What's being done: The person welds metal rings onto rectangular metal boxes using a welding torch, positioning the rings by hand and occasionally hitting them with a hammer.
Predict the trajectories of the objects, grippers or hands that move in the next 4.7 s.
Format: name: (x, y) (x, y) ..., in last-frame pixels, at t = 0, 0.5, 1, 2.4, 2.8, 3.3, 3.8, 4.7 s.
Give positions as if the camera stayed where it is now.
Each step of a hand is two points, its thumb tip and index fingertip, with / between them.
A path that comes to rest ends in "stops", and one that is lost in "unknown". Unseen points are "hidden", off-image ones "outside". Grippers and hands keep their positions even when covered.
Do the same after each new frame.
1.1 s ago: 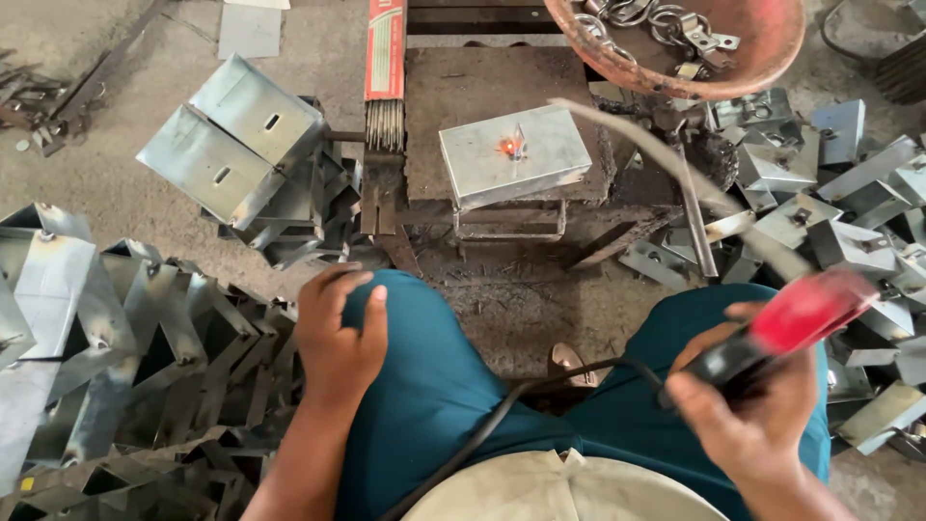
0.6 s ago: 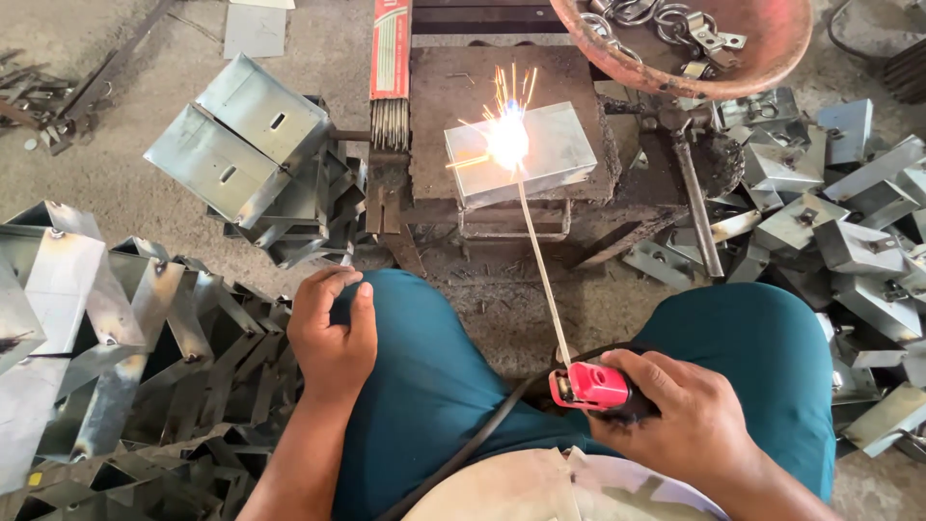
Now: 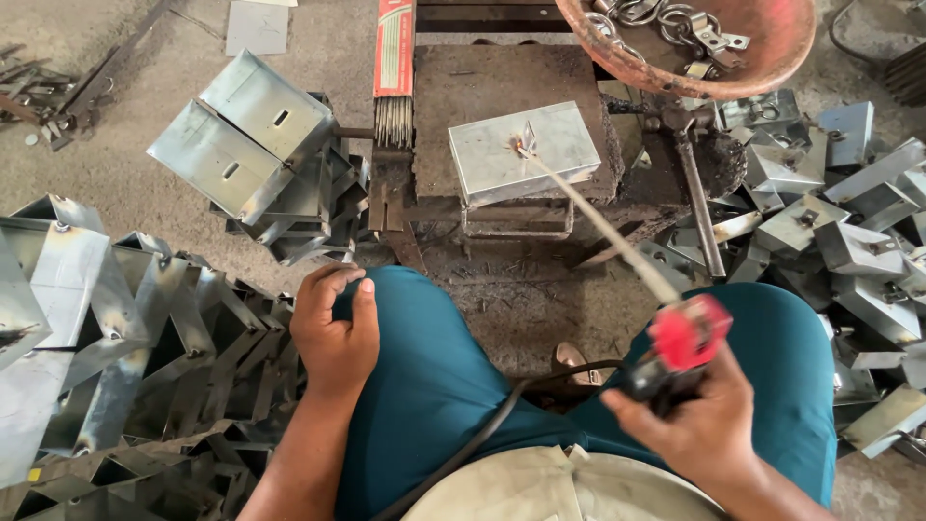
red and black electrode holder with welding rod: (677, 355) (730, 320) (650, 390) (595, 378) (590, 379) (842, 333) hidden hidden
rectangular metal box with welded tab: (524, 152) (524, 152) (524, 152) (524, 152) (524, 152) (524, 152) (544, 141) outside
left hand: (367, 283)/(358, 273) (367, 283)/(358, 272) (366, 279)/(358, 270) (362, 277)/(357, 270) (361, 276)/(357, 270) (439, 392)/(455, 355) (472, 210)/(451, 111) (884, 167)/(904, 63)
right hand: (609, 397)/(648, 336) (657, 367)/(684, 320) (597, 402)/(641, 355) (584, 396)/(603, 353) (584, 395)/(602, 351) (843, 320)/(845, 301) (815, 434)/(790, 424) (801, 433)/(790, 454)

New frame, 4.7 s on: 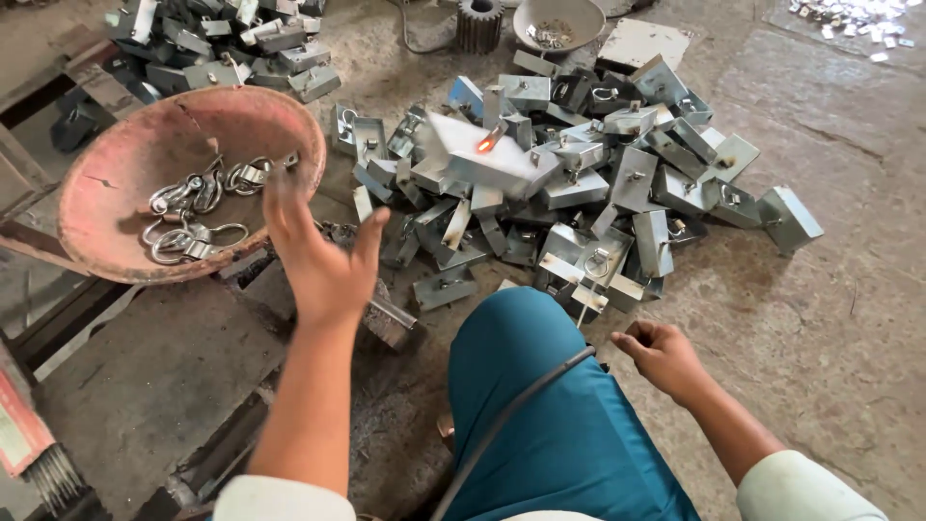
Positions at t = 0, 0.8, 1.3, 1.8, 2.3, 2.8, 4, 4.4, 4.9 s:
rectangular metal box with open slot: hidden outside outside (191, 469) (248, 442) (232, 462) stops
metal ring with folded bracket: hidden hidden hidden hidden hidden hidden (277, 386) (321, 454) (322, 442)
left hand: (391, 220)/(316, 170) outside outside (158, 481)/(170, 419) (254, 426)/(233, 414) (302, 222)/(291, 203) (218, 405)/(221, 378) (283, 458)/(265, 426) (339, 478)/(312, 462)
right hand: (615, 334)/(627, 353) (388, 314)/(408, 323) (376, 314)/(397, 321) (331, 388)/(347, 387) (314, 456)/(333, 449) (300, 423)/(320, 426) (349, 331)/(325, 352) (314, 413)/(299, 436) (329, 404)/(321, 417)

